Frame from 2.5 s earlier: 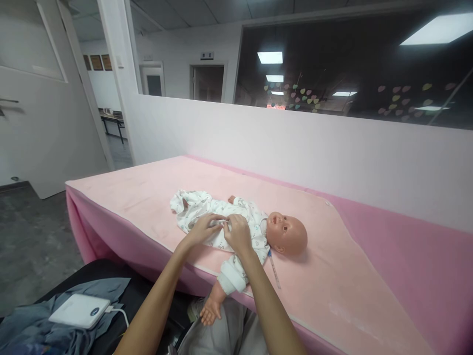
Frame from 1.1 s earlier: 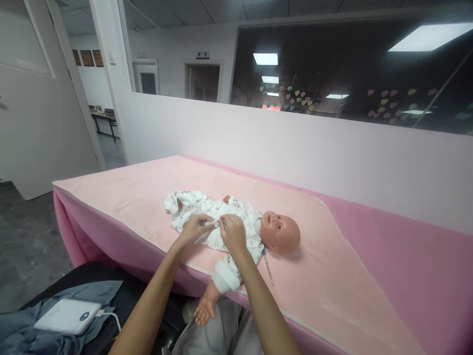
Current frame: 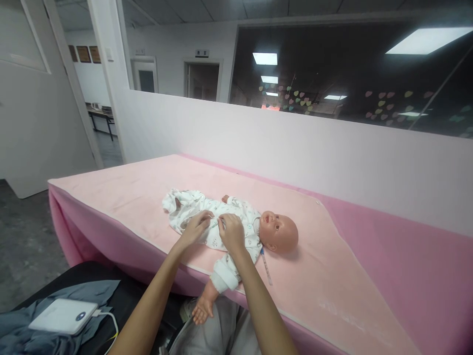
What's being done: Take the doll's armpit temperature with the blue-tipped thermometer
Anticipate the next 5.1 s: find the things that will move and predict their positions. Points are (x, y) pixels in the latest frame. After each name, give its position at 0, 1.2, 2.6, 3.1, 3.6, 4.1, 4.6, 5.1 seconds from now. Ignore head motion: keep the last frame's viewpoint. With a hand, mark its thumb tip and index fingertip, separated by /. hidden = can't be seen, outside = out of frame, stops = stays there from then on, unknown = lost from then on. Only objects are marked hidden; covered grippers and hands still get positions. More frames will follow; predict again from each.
blue-tipped thermometer: (266, 266) (266, 266) hidden (284, 202) (290, 201) (291, 189) (287, 190) (286, 179)

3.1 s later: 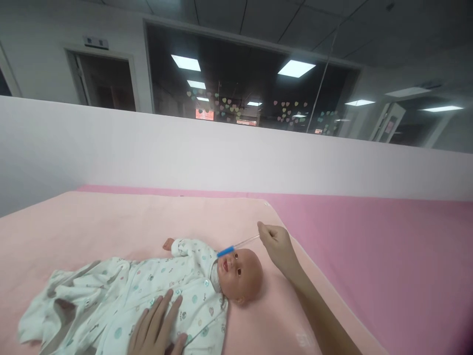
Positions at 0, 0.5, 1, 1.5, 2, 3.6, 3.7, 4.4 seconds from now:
blue-tipped thermometer: (239, 246) (245, 252) (242, 228) (238, 233) (234, 213) (256, 342) (252, 338) (241, 325)
left hand: (180, 328)/(181, 297) (178, 338)/(181, 302) (177, 336)/(181, 301) (178, 335)/(181, 299) (179, 334)/(182, 298) (180, 335)/(182, 299) (180, 336)/(182, 301) (205, 280)/(212, 273)
right hand: (257, 222)/(270, 241) (263, 227)/(279, 249) (261, 213)/(275, 227) (255, 205)/(273, 220) (242, 208)/(258, 220) outside unknown

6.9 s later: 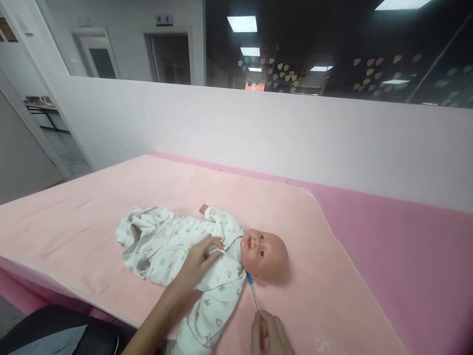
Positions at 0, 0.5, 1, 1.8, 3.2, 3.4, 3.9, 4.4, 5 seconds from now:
blue-tipped thermometer: (254, 294) (253, 294) (255, 306) stops
left hand: (222, 249)/(223, 250) (210, 253)/(214, 242) (202, 251)/(210, 245) (199, 248)/(205, 242) (196, 248)/(197, 239) (188, 254)/(188, 244) (178, 254)/(183, 251) (179, 249)/(182, 247) (184, 254)/(186, 246)

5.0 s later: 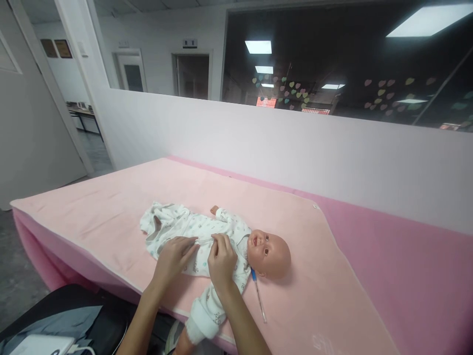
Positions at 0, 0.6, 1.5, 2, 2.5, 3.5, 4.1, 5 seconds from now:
left hand: (198, 244)/(199, 239) (197, 245)/(195, 243) (193, 244)/(195, 243) (193, 225)/(197, 220) (228, 240)/(231, 242) (221, 228)/(224, 231) (226, 219)/(235, 215) (223, 221)/(226, 220)
right hand: (218, 241)/(210, 236) (218, 241)/(211, 236) (219, 241)/(210, 236) (233, 281)/(230, 267) (266, 321)/(266, 325) (241, 233)/(235, 236) (239, 222)/(235, 220) (230, 230)/(227, 231)

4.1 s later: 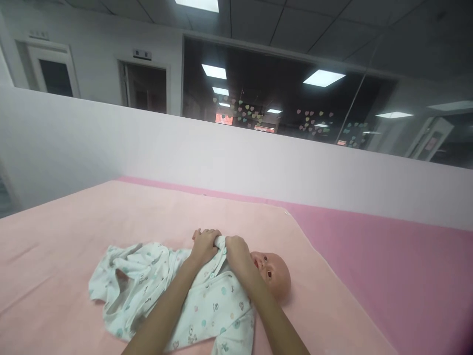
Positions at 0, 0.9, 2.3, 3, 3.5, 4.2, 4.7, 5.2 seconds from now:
left hand: (214, 247)/(222, 239) (211, 250)/(214, 248) (211, 250)/(215, 244) stops
right hand: (231, 247)/(226, 247) (224, 260)/(220, 263) (286, 250)/(274, 248) (282, 251)/(270, 250) (283, 252)/(272, 247) (282, 251)/(273, 248) (285, 251)/(273, 249) (280, 254)/(269, 252)

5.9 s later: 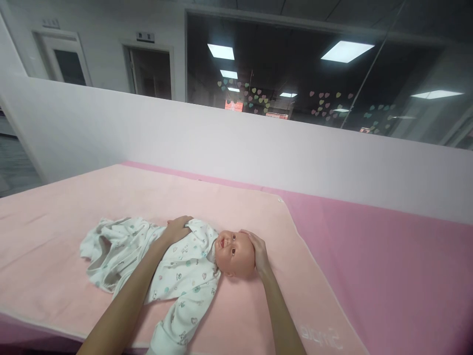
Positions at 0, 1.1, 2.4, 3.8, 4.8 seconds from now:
blue-tipped thermometer: hidden hidden hidden (194, 233) (235, 311)
left hand: (190, 227)/(196, 222) (195, 226)/(196, 233) (181, 234)/(186, 239) (199, 256)/(201, 260) (204, 247)/(208, 243)
right hand: (248, 232)/(241, 230) (251, 230)/(249, 226) (193, 235)/(194, 238) (223, 230)/(222, 231) (250, 317)/(250, 317)

